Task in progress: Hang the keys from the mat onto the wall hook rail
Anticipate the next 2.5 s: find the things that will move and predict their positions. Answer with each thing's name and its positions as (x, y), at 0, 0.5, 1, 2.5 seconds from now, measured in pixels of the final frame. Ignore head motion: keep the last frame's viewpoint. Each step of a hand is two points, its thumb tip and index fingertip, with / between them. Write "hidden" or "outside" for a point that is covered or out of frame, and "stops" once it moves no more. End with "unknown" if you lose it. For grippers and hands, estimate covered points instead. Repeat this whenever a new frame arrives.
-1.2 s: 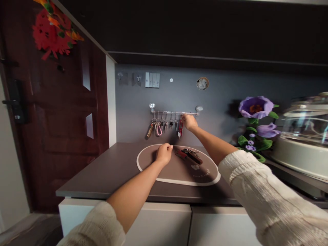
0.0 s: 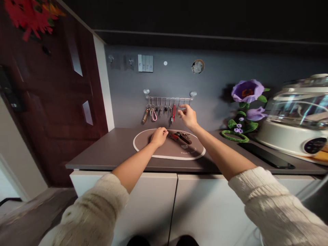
dark keys with brown fob: (184, 138) (184, 138) (184, 135) (186, 129)
left hand: (167, 132)/(168, 133) (170, 130)/(172, 130) (172, 131)/(173, 132) (179, 131)/(177, 133)
right hand: (179, 110)/(179, 107) (181, 135)/(183, 135) (184, 133)/(183, 133) (187, 121)/(185, 121)

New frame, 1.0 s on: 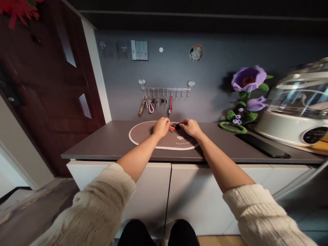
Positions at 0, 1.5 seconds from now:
dark keys with brown fob: (180, 126) (179, 118)
left hand: (169, 122)/(170, 124) (175, 123)/(174, 124)
right hand: (181, 125)/(180, 125) (183, 111)/(181, 111)

